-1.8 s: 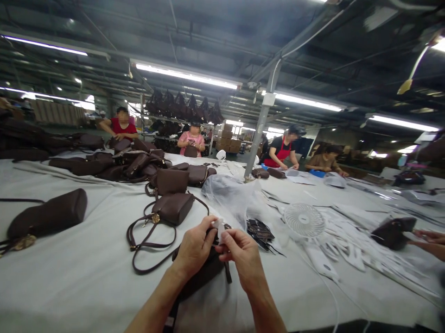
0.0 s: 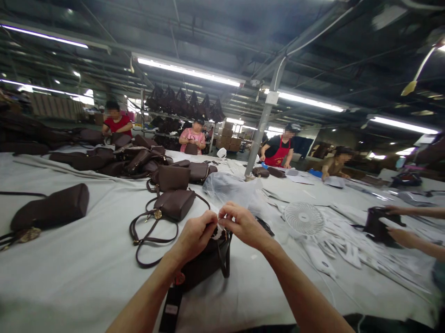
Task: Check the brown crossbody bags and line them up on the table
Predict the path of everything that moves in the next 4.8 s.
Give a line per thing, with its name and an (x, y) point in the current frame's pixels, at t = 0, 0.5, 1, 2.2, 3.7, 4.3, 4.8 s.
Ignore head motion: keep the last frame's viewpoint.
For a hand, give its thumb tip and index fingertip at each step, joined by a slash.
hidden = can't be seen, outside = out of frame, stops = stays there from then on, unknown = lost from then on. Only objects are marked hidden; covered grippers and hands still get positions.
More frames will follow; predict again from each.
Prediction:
brown crossbody bag: (203, 261) (206, 255) (200, 254) (204, 249) (201, 244) (196, 241) (207, 244)
white paper strap tie: (218, 227) (216, 206) (209, 205) (211, 233) hidden hidden hidden
left hand: (214, 223)/(215, 229) (217, 221)/(216, 218) (208, 215)/(207, 216) (207, 261)/(212, 256) (207, 258)/(207, 263) (210, 261)/(208, 264) (199, 262)/(197, 258)
right hand: (222, 218)/(221, 222) (214, 183)/(216, 186) (218, 221)/(209, 197) (216, 244)/(220, 247) (216, 255)/(215, 260) unknown

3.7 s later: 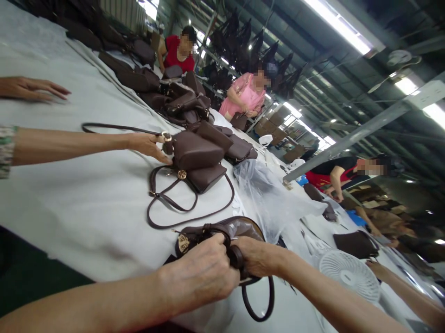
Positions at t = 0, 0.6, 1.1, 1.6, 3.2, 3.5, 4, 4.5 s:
brown crossbody bag: (224, 242) (223, 241) (234, 251) (241, 260) (243, 249) (241, 246) (234, 238) (242, 262)
left hand: (229, 268)/(227, 277) (236, 284)/(232, 286) (219, 270)/(217, 261) (231, 269)/(224, 263) (240, 244)/(249, 232) (243, 277)/(239, 276) (220, 270)/(222, 262) (225, 248)/(236, 232)

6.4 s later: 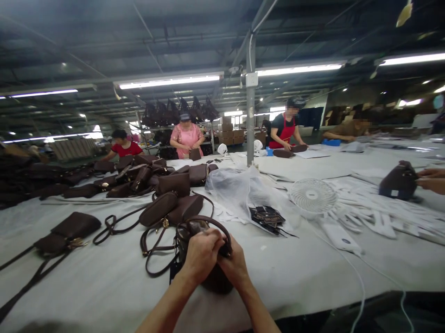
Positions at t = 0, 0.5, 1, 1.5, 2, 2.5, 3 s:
brown crossbody bag: (207, 257) (216, 266) (235, 246) (230, 249) (226, 246) (233, 239) (231, 239)
left hand: (219, 240)/(221, 245) (200, 229)/(201, 236) (219, 247)/(218, 251) (221, 260)/(227, 251) (227, 261)/(228, 243) (234, 246)/(234, 243) (226, 248)/(231, 239)
right hand: (214, 248)/(217, 244) (226, 253)/(230, 254) (257, 228)/(256, 214) (240, 236)/(242, 241) (229, 242)/(228, 240) (235, 245)/(233, 248) (232, 248)/(229, 247)

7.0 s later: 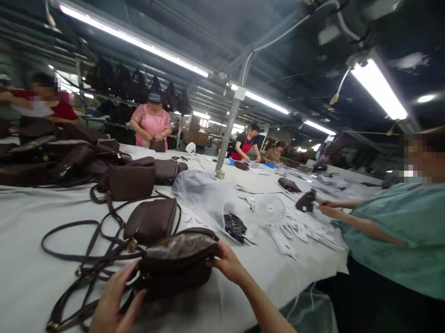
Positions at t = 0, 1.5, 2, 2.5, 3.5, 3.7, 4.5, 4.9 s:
brown crossbody bag: (178, 264) (218, 263) (218, 263) (218, 263) (218, 263) (218, 263) (212, 275) (208, 278)
black hang tag: hidden (238, 237) (239, 237) (271, 229) outside outside (198, 266) (199, 262)
right hand: (205, 263)/(204, 248) (244, 246)/(237, 235) (244, 247)/(239, 238) (264, 233)/(256, 227) outside outside (194, 248)/(200, 251) (189, 247)/(195, 249)

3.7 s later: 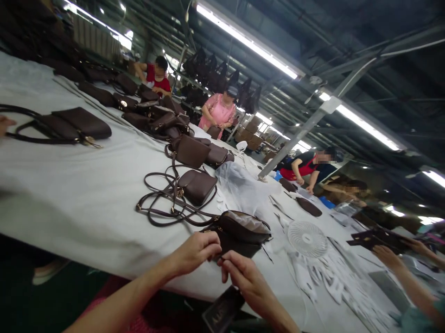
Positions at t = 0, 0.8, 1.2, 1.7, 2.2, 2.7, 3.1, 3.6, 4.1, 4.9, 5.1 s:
brown crossbody bag: (240, 237) (233, 239) (231, 237) (230, 236) (228, 231) stops
black hang tag: (224, 310) (225, 227) (226, 226) (227, 225) (221, 227) (213, 227) (213, 226) (215, 225) (214, 226) (209, 227) (209, 217)
left hand: (216, 246)/(215, 253) (212, 226)/(217, 217) (212, 223)/(218, 219) (216, 218)/(220, 216) (207, 223)/(209, 224) (204, 210)/(206, 213) (206, 206)/(205, 208) (210, 211)/(207, 208) (207, 210)/(208, 211) (206, 210)/(201, 210) (203, 210)/(199, 205)
right hand: (222, 261)/(219, 274) (227, 213)/(229, 219) (223, 210)/(225, 216) (220, 209)/(221, 210) (224, 216)/(216, 214) (213, 210)/(209, 214) (211, 209)/(209, 213) (214, 207)/(212, 213) (215, 208)/(213, 213) (214, 231)/(214, 226) (214, 216)/(215, 221)

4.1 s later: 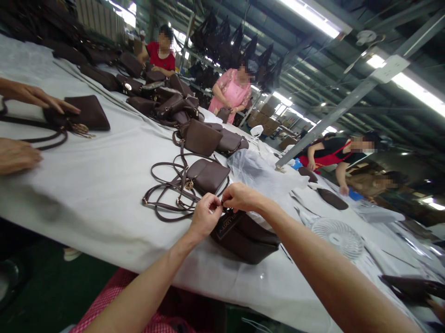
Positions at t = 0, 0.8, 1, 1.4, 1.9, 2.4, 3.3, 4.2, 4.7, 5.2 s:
brown crossbody bag: (246, 237) (246, 237) (246, 237) (246, 237) (246, 237) (246, 237) (249, 233) outside (294, 275) (273, 268)
black hang tag: (227, 225) (221, 226) (221, 214) (208, 203) (206, 200) (207, 209) (198, 253) outside (233, 296) (213, 270)
left hand: (219, 207)/(220, 209) (217, 208)/(212, 208) (214, 208)/(209, 202) (209, 200)/(205, 199) (200, 197)/(201, 196) (198, 207)/(200, 204) unknown
right hand: (229, 205)/(226, 211) (228, 232)/(226, 226) (227, 215)/(228, 221) (212, 205)/(213, 207) (211, 201)/(209, 199) (220, 208)/(213, 197) (273, 237)/(274, 203) (308, 196)/(275, 185) outside (400, 279)/(389, 288)

